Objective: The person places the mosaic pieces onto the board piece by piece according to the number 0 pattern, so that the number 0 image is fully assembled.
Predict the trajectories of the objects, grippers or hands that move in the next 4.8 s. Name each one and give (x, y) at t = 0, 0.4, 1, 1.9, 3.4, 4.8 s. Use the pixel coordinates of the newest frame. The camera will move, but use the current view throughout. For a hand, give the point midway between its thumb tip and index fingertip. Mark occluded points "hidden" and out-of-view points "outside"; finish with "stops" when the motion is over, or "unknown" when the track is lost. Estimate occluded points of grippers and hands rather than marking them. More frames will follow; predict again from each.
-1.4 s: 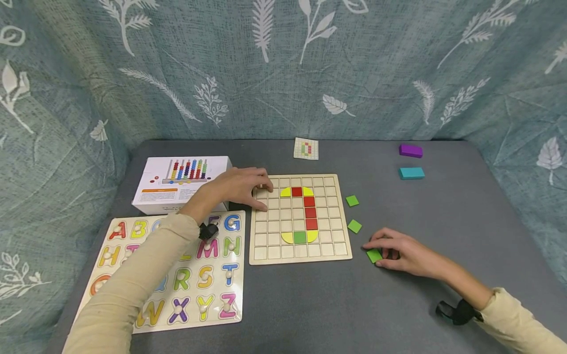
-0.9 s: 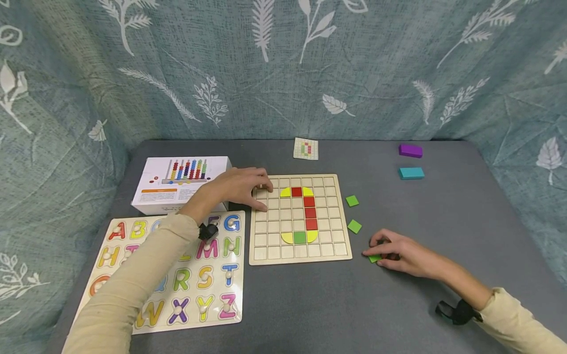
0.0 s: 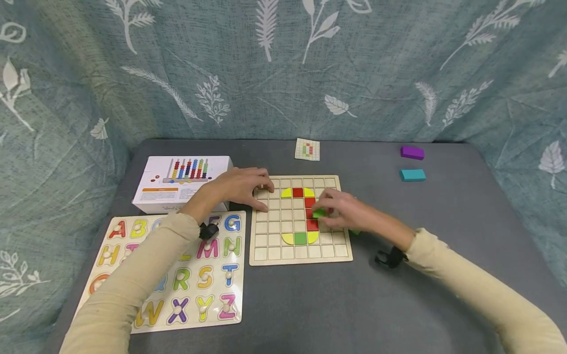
green square mosaic tile: (319, 213) (286, 205) stops
right hand: (305, 216) (272, 209) (272, 207) (274, 204) (344, 222) (339, 229)

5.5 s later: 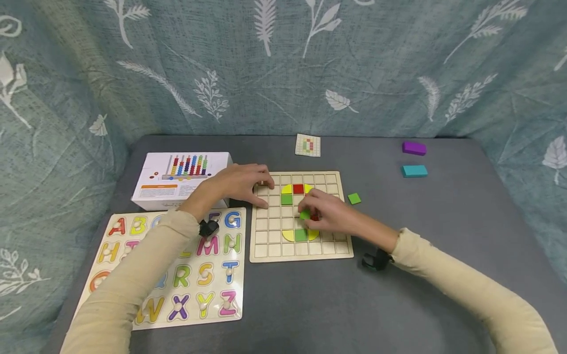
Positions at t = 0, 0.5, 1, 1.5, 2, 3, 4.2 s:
green square mosaic tile: (305, 215) (287, 210) stops
green square mosaic tile: (354, 199) (354, 199) (354, 199) (354, 198) (354, 198) (354, 199) (290, 225)
right hand: (292, 217) (274, 212) (275, 215) (325, 207) (346, 204) (337, 199) (277, 226)

